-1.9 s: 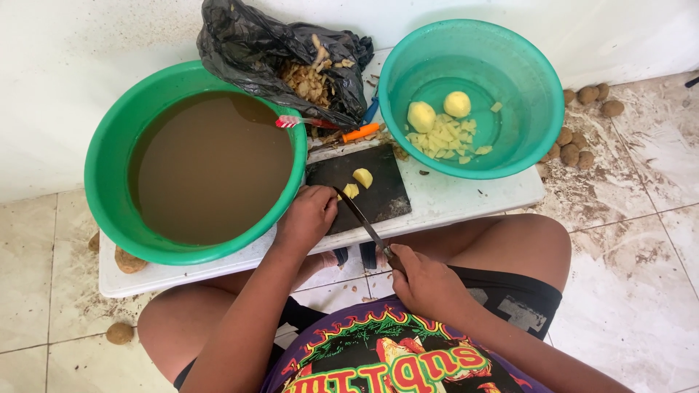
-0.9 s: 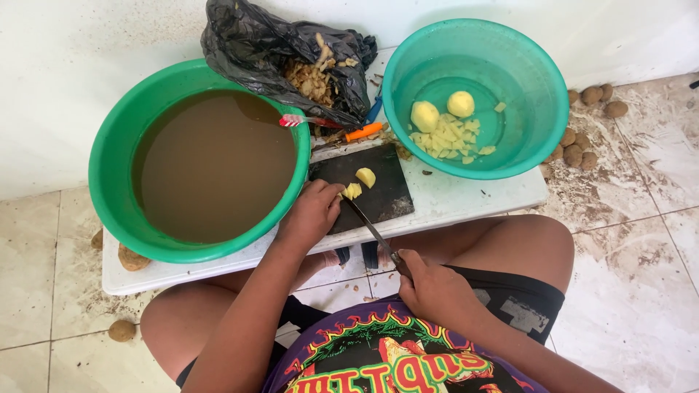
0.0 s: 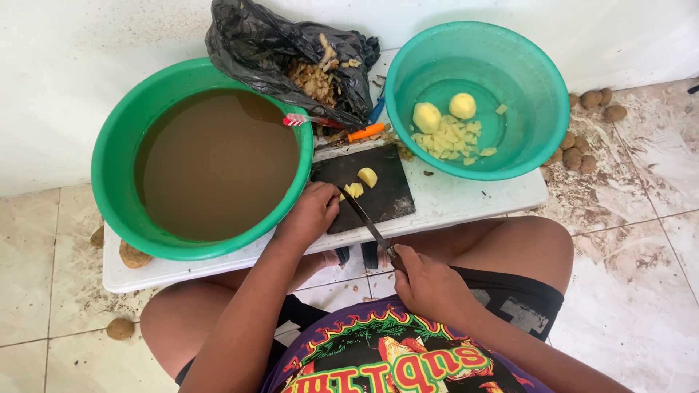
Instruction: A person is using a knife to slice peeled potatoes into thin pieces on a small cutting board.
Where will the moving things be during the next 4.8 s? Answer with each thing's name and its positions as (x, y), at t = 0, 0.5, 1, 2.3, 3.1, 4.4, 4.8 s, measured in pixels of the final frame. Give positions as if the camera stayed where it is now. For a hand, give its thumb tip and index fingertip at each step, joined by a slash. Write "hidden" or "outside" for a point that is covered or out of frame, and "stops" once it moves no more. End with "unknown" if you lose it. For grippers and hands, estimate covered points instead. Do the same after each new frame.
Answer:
kitchen knife with wooden handle: (372, 229) (378, 234) (376, 232) (395, 233) (384, 229) (379, 228) (395, 216)
bunch of potato slices: (354, 190) (354, 190) (354, 190) (354, 190) (353, 192) (358, 196) (373, 180)
left hand: (335, 201)/(337, 199) (336, 200)/(340, 193) (335, 201)/(339, 185) (341, 200)/(344, 190) (347, 198)/(346, 181) (349, 201)/(347, 193) (343, 202)/(341, 190)
right hand: (399, 273)/(397, 248) (403, 273)/(402, 255) (403, 277)/(402, 253) (421, 269)/(413, 253) (410, 261)/(401, 247) (407, 254)/(394, 242) (428, 247)/(410, 232)

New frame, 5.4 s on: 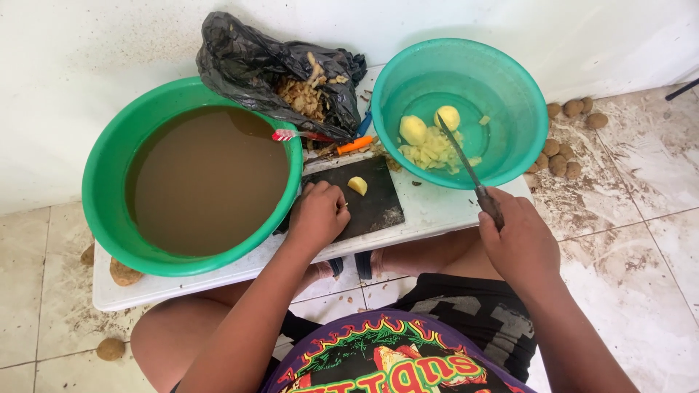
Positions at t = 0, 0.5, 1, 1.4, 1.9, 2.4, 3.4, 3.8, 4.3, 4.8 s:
kitchen knife with wooden handle: (469, 168) (484, 161) (370, 226) (360, 227) (360, 230) (366, 237) (355, 229) (374, 247) (364, 233) (353, 229)
left hand: (341, 209)/(338, 208) (377, 171)/(380, 137) (331, 215)/(330, 207) (334, 213)/(333, 207) (332, 213)/(332, 208) stops
right hand: (482, 214)/(490, 190) (495, 208)/(506, 182) (386, 262)/(389, 246) (378, 261)/(382, 244) (380, 262)/(382, 245) (389, 278)/(398, 270) (373, 263)/(379, 253) (405, 290)/(410, 280) (383, 265)/(387, 250) (372, 261)/(377, 248)

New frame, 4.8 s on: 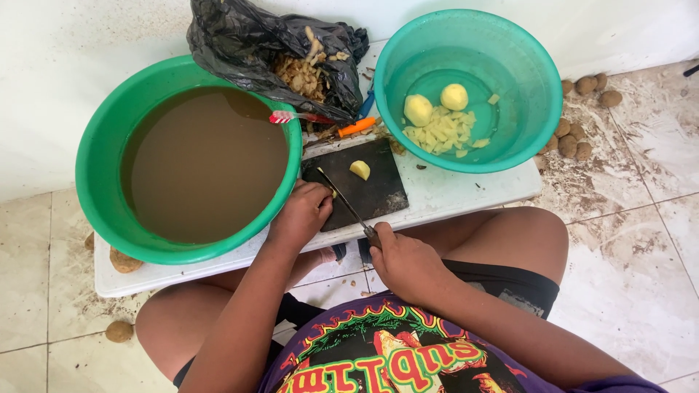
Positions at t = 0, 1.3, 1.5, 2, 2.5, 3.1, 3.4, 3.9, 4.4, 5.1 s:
kitchen knife with wooden handle: (355, 215) (361, 219) (361, 220) (362, 221) (363, 222) (391, 225) (371, 219) (369, 219) stops
bunch of thin potato slivers: hidden (328, 181) (328, 181) (328, 181) (328, 181) (330, 188) (330, 185) (334, 191) (336, 197) (343, 201)
left hand: (328, 199)/(331, 197) (329, 198)/(331, 197) (330, 197)/(330, 196) (330, 197)/(330, 198) (331, 195)/(330, 196) (328, 197)/(325, 173) (329, 197)/(325, 161) (331, 199)/(332, 178) (332, 198)/(334, 180) (338, 206)/(344, 201)
right hand: (375, 249)/(380, 235) (387, 262)/(393, 248) (388, 261)/(392, 246) (389, 261)/(391, 246) (392, 266)/(398, 255) (418, 259)/(416, 243) (393, 246)/(391, 233) (396, 245)/(389, 236) (388, 243)/(378, 236) (393, 247)/(383, 241)

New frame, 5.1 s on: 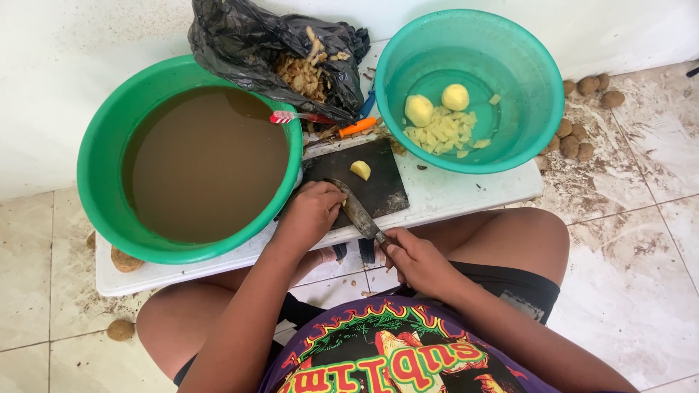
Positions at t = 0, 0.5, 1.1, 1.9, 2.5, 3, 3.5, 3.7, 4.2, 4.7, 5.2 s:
kitchen knife with wooden handle: (365, 223) (441, 163) (493, 138) (398, 209) (379, 211) (378, 210) (380, 213) stops
peeled potato wedge: (360, 169) (360, 169) (360, 169) (343, 186) stops
left hand: (338, 205)/(344, 200) (409, 129)/(413, 130) (390, 124)/(408, 96) (341, 199)/(339, 192) (340, 192)/(344, 182) stops
right hand: (393, 247)/(382, 241) (470, 199)/(450, 188) (514, 179)/(501, 163) (418, 240)/(417, 220) (404, 245)/(403, 226) (402, 250)/(405, 233) (406, 252)/(410, 236) (406, 252)/(408, 235) (407, 250)/(408, 232) (408, 251)/(410, 234) (407, 255)/(411, 242)

